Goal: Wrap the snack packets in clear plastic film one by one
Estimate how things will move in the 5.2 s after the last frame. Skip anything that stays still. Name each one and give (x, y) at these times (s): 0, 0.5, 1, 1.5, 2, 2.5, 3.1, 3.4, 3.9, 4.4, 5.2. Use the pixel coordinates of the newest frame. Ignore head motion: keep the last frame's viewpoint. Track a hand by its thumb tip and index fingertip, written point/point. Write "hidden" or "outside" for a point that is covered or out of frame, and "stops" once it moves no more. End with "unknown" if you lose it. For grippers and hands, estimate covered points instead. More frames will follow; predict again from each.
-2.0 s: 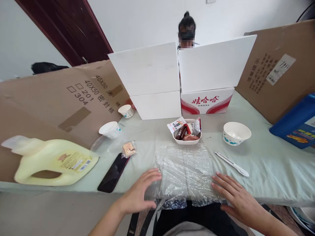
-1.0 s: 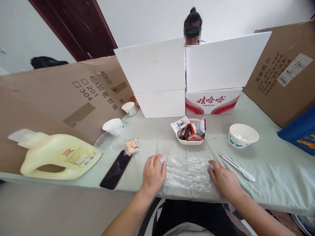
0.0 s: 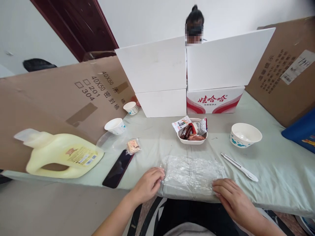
clear plastic film sheet: (188, 176) (191, 171) (194, 172) (209, 188) (195, 173) (195, 172) (200, 184) (197, 173) (194, 171) (193, 173) hidden
left hand: (158, 179)/(163, 182) (166, 159)/(169, 155) (191, 184)/(189, 164) (213, 223)/(215, 199) (193, 188)/(186, 166) (188, 165)/(191, 165) (194, 175)/(201, 169) (189, 173)/(196, 159) (189, 165)/(189, 166) (180, 163)/(185, 160) (186, 164)/(189, 162)
right hand: (218, 193)/(212, 191) (216, 168)/(215, 162) (203, 193)/(203, 168) (237, 211)/(227, 208) (193, 158)/(189, 153) (196, 156)/(192, 150) (209, 201)/(199, 196) (203, 177)/(195, 173) (198, 164)/(195, 162) (197, 184)/(187, 176) unknown

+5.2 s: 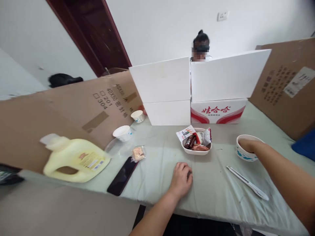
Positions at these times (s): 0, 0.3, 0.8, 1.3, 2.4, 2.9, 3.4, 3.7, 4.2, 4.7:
clear plastic film sheet: (138, 154) (138, 154) (156, 151) (196, 181) (198, 184) (200, 177) (205, 180) (205, 187) (204, 187) (201, 187)
orange cracker packet: (138, 154) (138, 154) (156, 151) (196, 182) (194, 183) (205, 179) (205, 181) (205, 181) (205, 181) (198, 137)
white utility knife: (248, 183) (248, 183) (236, 176) (222, 179) (245, 187) stops
left hand: (190, 175)/(193, 173) (173, 167)/(176, 163) (156, 157)/(156, 149) (187, 187)/(195, 184) (180, 174)/(181, 176) (192, 189)/(200, 186) (184, 190)/(193, 193) (195, 207)/(202, 210) (199, 187)/(205, 176) (204, 146)/(201, 139)

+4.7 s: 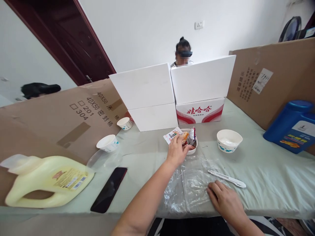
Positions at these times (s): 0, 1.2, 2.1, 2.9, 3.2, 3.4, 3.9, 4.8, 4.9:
clear plastic film sheet: (190, 186) (181, 184) (183, 192) (187, 192) (182, 192) (184, 191) (186, 186) (191, 192) (193, 195)
left hand: (189, 145)/(186, 140) (156, 187)/(157, 187) (157, 188)/(155, 175) (189, 205)/(191, 182) (164, 196)/(162, 175) (160, 216)/(164, 196) (162, 179)/(164, 177) (176, 195)/(179, 184) (192, 213)/(194, 197)
right hand: (210, 188)/(209, 189) (207, 194)/(206, 196) (209, 186)/(209, 173) (195, 197)/(191, 180) (203, 212)/(199, 181) (215, 213)/(204, 198) (211, 184)/(210, 178) (224, 211)/(210, 199) (228, 219)/(217, 214)

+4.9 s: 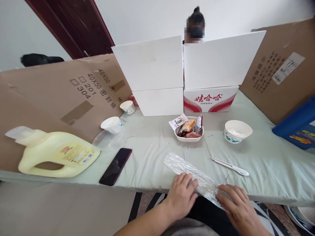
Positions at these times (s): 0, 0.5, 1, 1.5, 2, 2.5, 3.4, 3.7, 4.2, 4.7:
clear plastic film sheet: (196, 178) (202, 176) (199, 173) (200, 172) (200, 171) (203, 178) (199, 164) (198, 166) stops
left hand: (194, 192)/(197, 180) (194, 201)/(199, 178) (196, 194)/(202, 178) (193, 165)/(195, 163) (197, 162)/(203, 163) (197, 166)/(204, 163) (196, 162)/(198, 161) (196, 168)/(198, 161) (196, 173)/(198, 164) (196, 173)/(198, 165)
right hand: (228, 201)/(217, 195) (206, 166)/(202, 165) (199, 157)/(196, 153) (198, 156)/(196, 155) (201, 185)/(196, 173) (206, 193)/(199, 189) (201, 160)/(199, 156) (204, 164)/(199, 162) (203, 172)/(196, 166) (201, 174)/(196, 168)

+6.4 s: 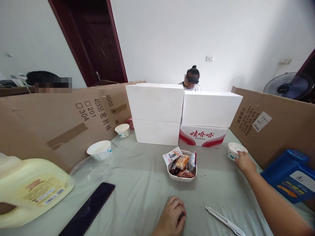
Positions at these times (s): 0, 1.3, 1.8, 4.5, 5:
white printed snack packet: (172, 155) (172, 155) (207, 154) hidden (231, 147)
white paper bowl with teal print: (123, 130) (123, 130) (123, 130) (117, 138) (105, 130)
translucent pink bowl: (131, 124) (131, 124) (131, 124) (127, 126) (116, 114)
bunch of pink and yellow snack packets: (130, 121) hidden hidden (125, 123) (114, 110)
left hand: (182, 221)/(187, 219) (183, 219)/(187, 219) (184, 216)/(186, 218) (133, 129)/(130, 127) (119, 117)/(118, 114)
right hand: (234, 156)/(233, 153) (204, 180)/(195, 170) (203, 165)/(201, 164) unknown

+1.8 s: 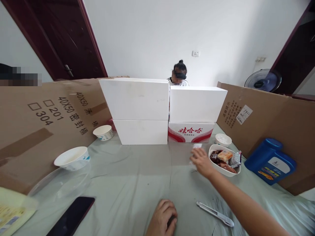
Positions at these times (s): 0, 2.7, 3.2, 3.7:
white printed snack packet: (196, 150) hidden (219, 140) (219, 140)
white paper bowl with teal print: (103, 133) (97, 142) (77, 135) (57, 185)
translucent pink bowl: (112, 125) (108, 127) (91, 114) (104, 138)
bunch of pink and yellow snack packets: hidden (105, 124) (87, 110) (103, 132)
left hand: (175, 217)/(178, 219) (116, 130)/(113, 129) (94, 118)/(93, 114) (98, 154)/(97, 152)

